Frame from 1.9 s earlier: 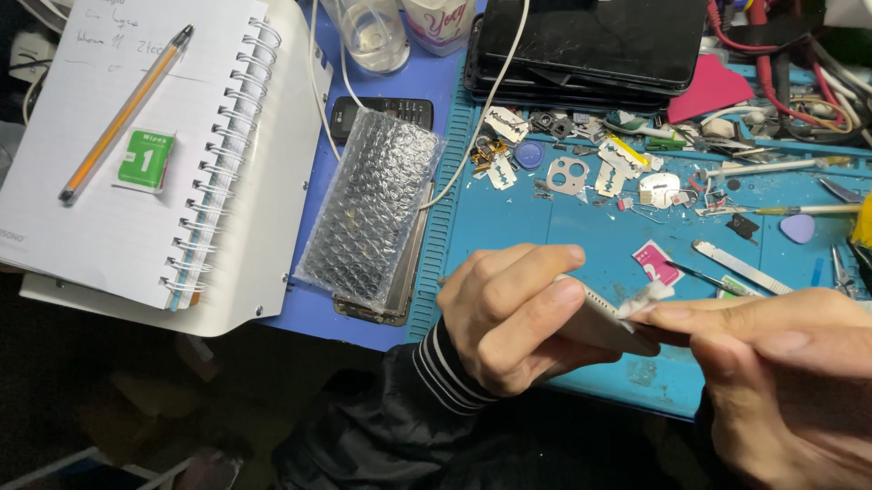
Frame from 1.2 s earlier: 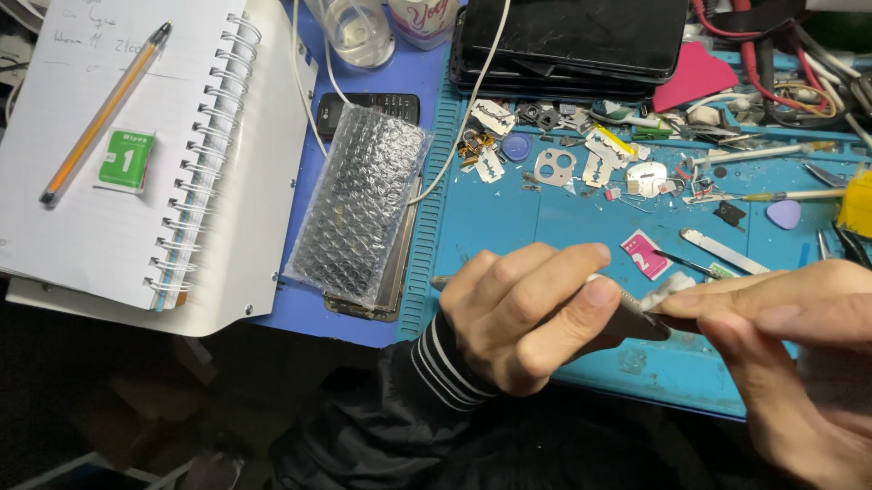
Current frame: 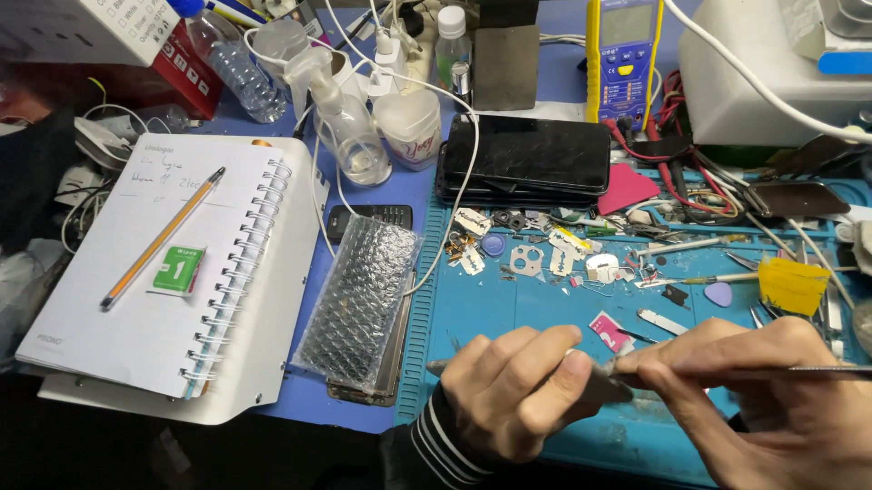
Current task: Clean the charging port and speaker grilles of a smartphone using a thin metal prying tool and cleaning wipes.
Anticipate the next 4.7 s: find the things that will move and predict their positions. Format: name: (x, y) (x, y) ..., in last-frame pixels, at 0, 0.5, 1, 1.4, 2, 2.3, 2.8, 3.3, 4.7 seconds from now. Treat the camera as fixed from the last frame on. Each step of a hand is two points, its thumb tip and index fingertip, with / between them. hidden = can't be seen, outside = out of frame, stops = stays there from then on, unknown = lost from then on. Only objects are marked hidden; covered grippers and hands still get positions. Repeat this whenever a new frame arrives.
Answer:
silver smartphone: (594, 385) (600, 376) (592, 378) (581, 375) (554, 376) (552, 374) (553, 374) (572, 375) (580, 375)
thin metal prying tool: (763, 373) (755, 356) (765, 362) (746, 370) (715, 374) (711, 375) (711, 367) (722, 358) (721, 343)
small white cleaning wipe: (617, 357) (620, 352) (619, 348) (615, 349) (584, 349) (585, 350) (585, 349) (600, 347) (610, 350)
left hand: (596, 366)/(581, 360) (593, 349)/(584, 354) (609, 364)/(567, 358) (608, 364)/(557, 359) (598, 382)/(522, 354) (595, 379)/(523, 355) (596, 378)/(523, 354) (603, 371)/(546, 356) (604, 362)/(558, 343)
right hand: (645, 383)/(647, 375) (645, 369)/(686, 332) (642, 374)/(697, 342) (635, 380)/(669, 344) (666, 363)/(710, 340) (651, 366)/(691, 342) (639, 366)/(665, 347) (622, 371)/(625, 361) (634, 356)/(658, 352)

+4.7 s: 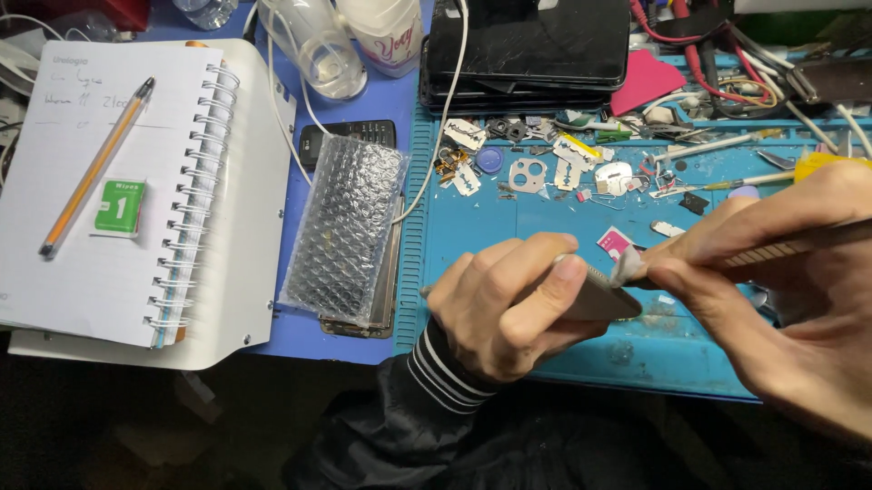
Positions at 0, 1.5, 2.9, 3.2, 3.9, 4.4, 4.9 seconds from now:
silver smartphone: (591, 298) (562, 286) (535, 283) (532, 290) (521, 297) stops
thin metal prying tool: (770, 250) (784, 222) (781, 187) (681, 323) (709, 312) (719, 313) (775, 321)
small white cleaning wipe: (627, 267) (669, 237) (590, 245) (583, 261) (578, 275) stops
left hand: (618, 280)/(567, 263) (614, 274)/(537, 248) (599, 278)/(579, 279) (603, 293)/(564, 295) (567, 290)/(565, 309) (557, 289)/(555, 318) (594, 289)/(558, 303)
right hand: (657, 273)/(687, 266) (691, 229)/(678, 236) (712, 231)/(682, 196) (791, 296)/(722, 311) (677, 311)/(712, 280) (653, 304)/(709, 271) (631, 323)/(643, 303)

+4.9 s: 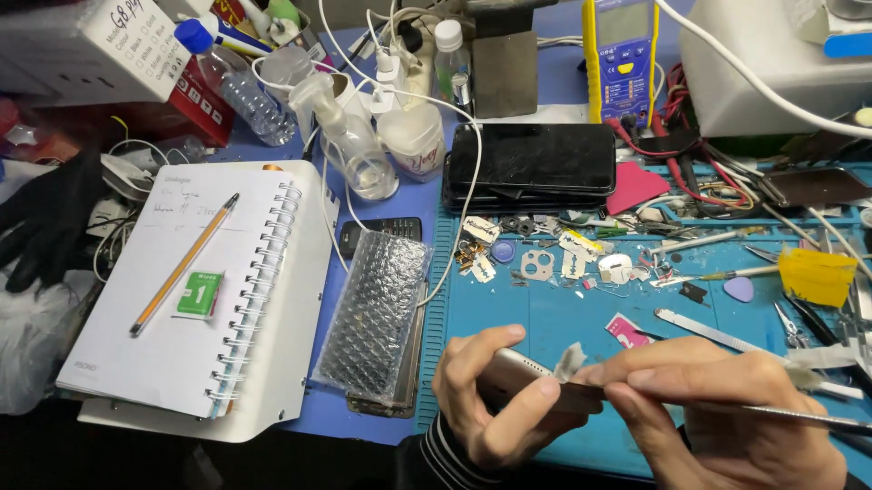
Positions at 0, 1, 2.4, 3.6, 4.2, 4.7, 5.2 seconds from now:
silver smartphone: (522, 380) (530, 376) (586, 383) (578, 385) (571, 376) (565, 367) (589, 385)
thin metal prying tool: (736, 407) (717, 369) (756, 373) (741, 355) (727, 342) (725, 340) (778, 334)
small white cleaning wipe: (568, 362) (566, 362) (621, 368) (613, 362) (601, 353) (597, 342) (658, 376)
left hand: (586, 374)/(548, 387) (592, 381)/(535, 382) (618, 392)/(559, 376) (607, 387)/(541, 381) (608, 377)/(542, 360) (607, 376)/(536, 360) (612, 370)/(607, 403)
right hand: (617, 407)/(624, 389) (610, 381)/(651, 358) (662, 386)/(686, 355) (651, 372)/(675, 346) (632, 363)/(653, 333) (637, 360)/(655, 334) (681, 384)/(685, 358)

